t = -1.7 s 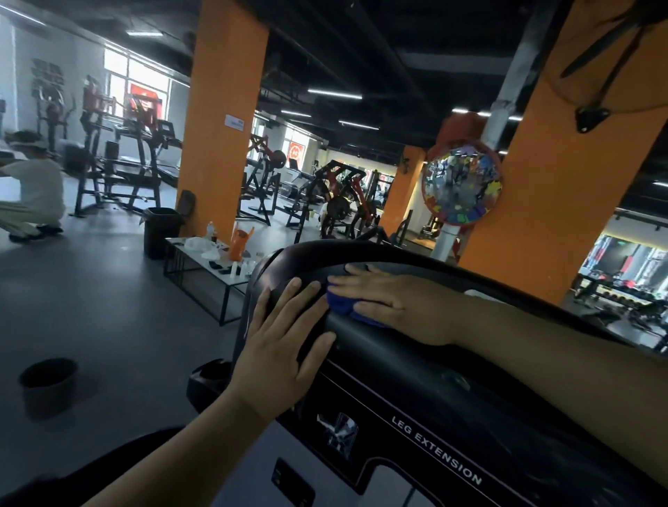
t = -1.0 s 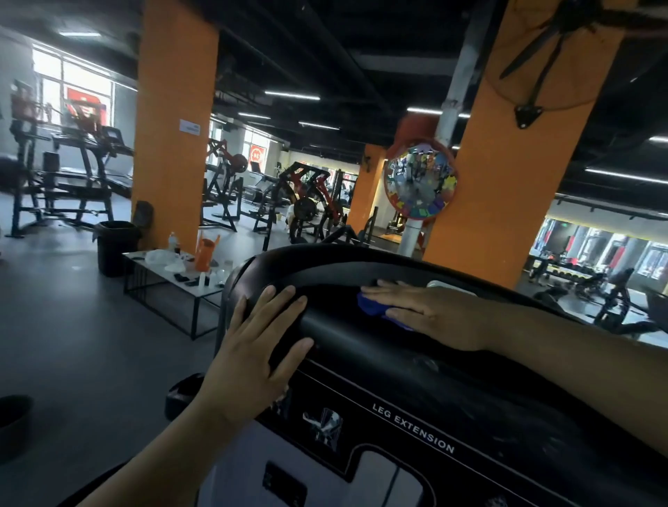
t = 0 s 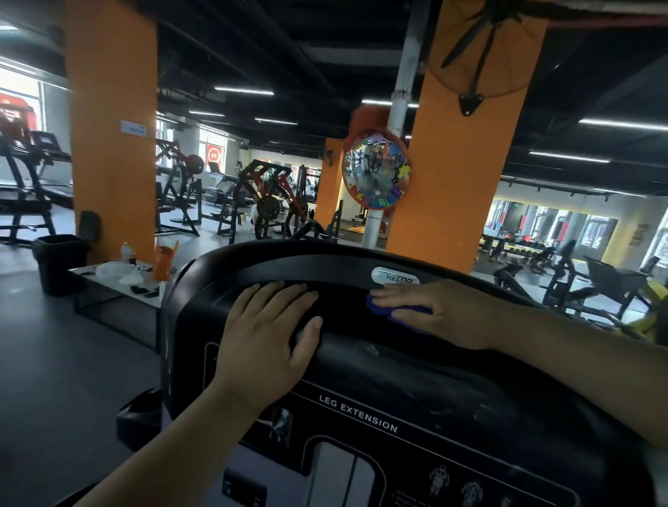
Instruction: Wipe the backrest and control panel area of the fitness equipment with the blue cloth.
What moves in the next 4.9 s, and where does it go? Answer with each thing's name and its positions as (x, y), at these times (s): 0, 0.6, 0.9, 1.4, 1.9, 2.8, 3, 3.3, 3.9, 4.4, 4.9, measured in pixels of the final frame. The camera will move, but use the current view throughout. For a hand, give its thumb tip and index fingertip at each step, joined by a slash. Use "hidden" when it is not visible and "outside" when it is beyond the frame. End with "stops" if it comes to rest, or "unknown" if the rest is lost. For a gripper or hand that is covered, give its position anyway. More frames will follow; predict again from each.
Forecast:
blue cloth: (392, 308) (361, 301) (405, 316) (405, 319) (421, 329) (474, 368) (497, 374) (489, 372) (413, 360) (419, 356) (451, 355)
left hand: (310, 314)/(308, 295) (309, 315)/(309, 296) (309, 314)/(308, 297) (313, 317)/(308, 299) (342, 370)/(319, 310) (339, 365)/(313, 312) (339, 367)/(315, 312) (337, 366)/(314, 312) (337, 367)/(315, 312) (333, 368)/(319, 311) (290, 334)/(290, 300)
right hand: (396, 315)/(372, 298) (369, 306)/(347, 290) (413, 323)/(384, 304) (415, 320)/(385, 304) (427, 328)/(397, 310) (460, 374)/(452, 338) (451, 389)/(457, 352) (426, 377)/(444, 342) (359, 400)/(383, 331) (378, 394)/(393, 335) (421, 367)/(421, 334)

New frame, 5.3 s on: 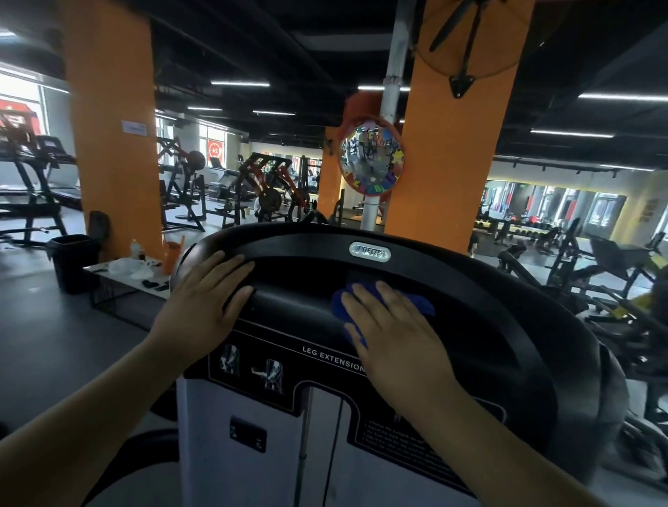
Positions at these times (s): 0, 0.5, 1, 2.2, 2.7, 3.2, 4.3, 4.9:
blue cloth: (376, 307) (348, 301) (334, 296) (247, 289) (269, 299) (417, 349) (471, 417) (433, 465)
left hand: (247, 289)/(247, 262) (230, 286)/(239, 258) (222, 292)/(227, 261) (207, 298)/(226, 266) (229, 294)/(225, 263) (364, 364)/(354, 308) (400, 409)/(387, 350) (378, 431)/(373, 380)
right hand: (355, 324)/(355, 293) (326, 318)/(326, 289) (306, 315)/(312, 285) (242, 333)/(221, 304) (263, 333)/(241, 298) (395, 385)/(383, 343) (461, 438)/(449, 396) (448, 490)/(410, 455)

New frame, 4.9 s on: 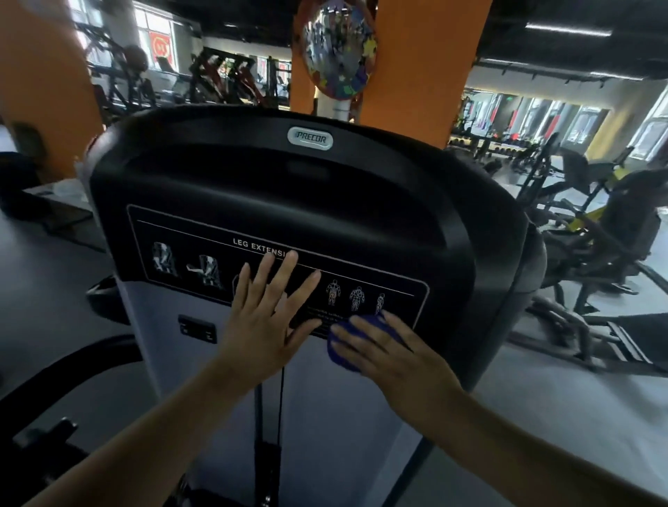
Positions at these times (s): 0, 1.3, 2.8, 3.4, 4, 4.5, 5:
blue cloth: (365, 341) (307, 315) (174, 258) (132, 236) (150, 309) (139, 324) (121, 302)
left hand: (315, 316)/(308, 269) (239, 324)/(222, 259) (175, 300)/(114, 250) (164, 315)/(104, 261) (138, 343)/(112, 296) (133, 348)/(115, 302) (144, 367)/(125, 328)
right hand: (378, 360)/(343, 333) (307, 341)/(276, 305) (182, 283)/(138, 242) (140, 271)/(94, 225) (154, 333)/(119, 308) (144, 345)/(109, 319) (132, 331)/(97, 302)

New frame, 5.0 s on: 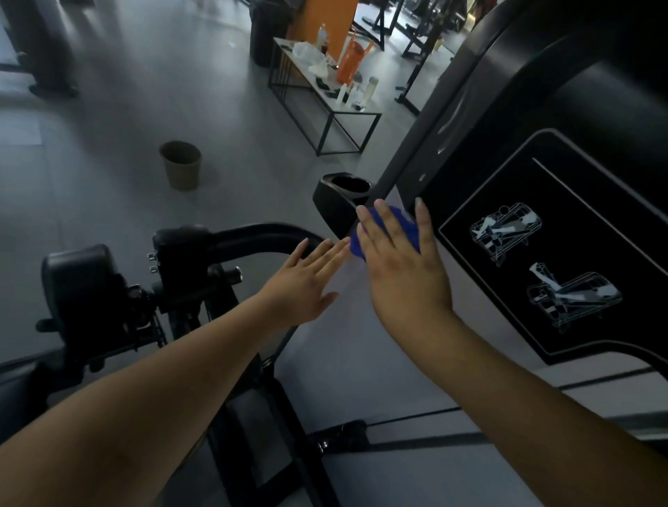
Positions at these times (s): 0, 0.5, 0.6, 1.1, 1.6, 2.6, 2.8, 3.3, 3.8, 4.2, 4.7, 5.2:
blue cloth: (384, 232) (340, 281) (342, 280) (360, 260) (365, 285) (503, 354) (521, 417) outside outside outside outside outside
left hand: (336, 294)/(346, 245) (341, 319)/(332, 277) (339, 320)/(327, 283) (330, 316)/(325, 282) (340, 272)/(351, 236) (447, 320)/(474, 266) (496, 358)/(523, 300) (629, 455)/outside outside outside outside outside
right hand: (373, 271)/(363, 216) (340, 307)/(328, 268) (341, 306)/(326, 269) (358, 285)/(342, 245) (358, 317)/(340, 277) (498, 377)/(483, 333) (526, 435)/(504, 396) outside outside outside outside outside

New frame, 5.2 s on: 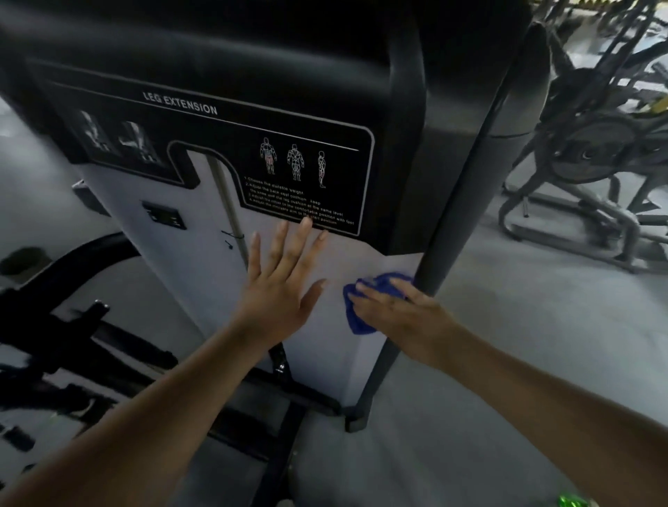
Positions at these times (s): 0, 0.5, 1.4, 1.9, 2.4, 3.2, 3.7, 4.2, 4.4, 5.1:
blue cloth: (376, 302) (365, 281) (304, 238) (270, 261) (277, 248) (347, 279) (364, 332) (366, 316) (359, 328) (367, 312)
left hand: (320, 277)/(311, 230) (312, 284)/(304, 233) (258, 257)/(253, 216) (230, 245)/(222, 204) (232, 256)/(225, 215) (306, 298)/(296, 257) (324, 315)/(316, 281) (327, 310)/(319, 286) stops
right hand: (397, 304)/(364, 288) (381, 285)/(354, 271) (323, 257)/(285, 227) (287, 267)/(254, 248) (297, 264)/(258, 240) (366, 301)/(334, 279) (374, 338)/(349, 326) (365, 324)/(350, 306) (358, 336)/(347, 316) (354, 323)/(350, 307)

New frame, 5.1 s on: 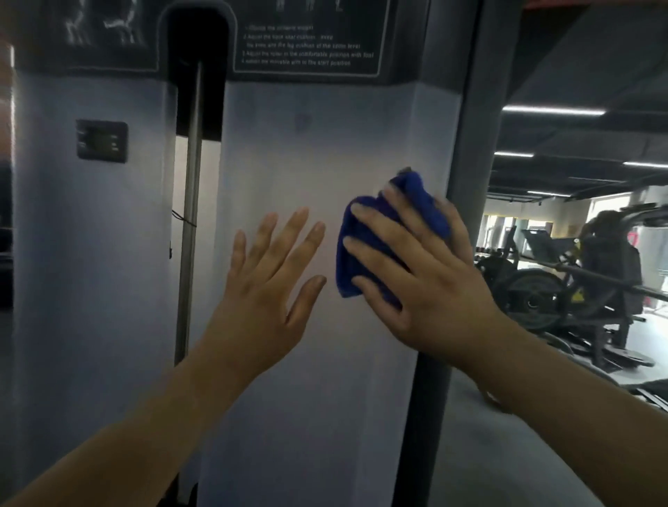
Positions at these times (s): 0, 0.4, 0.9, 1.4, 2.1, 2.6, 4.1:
blue cloth: (388, 232) (367, 272) (338, 404) (330, 313) (296, 247) (229, 286) (227, 393)
left hand: (315, 278)/(310, 225) (315, 281)/(311, 225) (295, 320)/(295, 268) (270, 337)/(265, 285) (248, 347)/(233, 290) (195, 317)/(191, 269) (178, 372)/(154, 323)
right hand: (367, 270)/(359, 232) (363, 307)/(347, 283) (346, 422)/(331, 398) (331, 343)/(317, 311) (289, 282)/(274, 245) (232, 321)/(211, 286) (235, 415)/(212, 390)

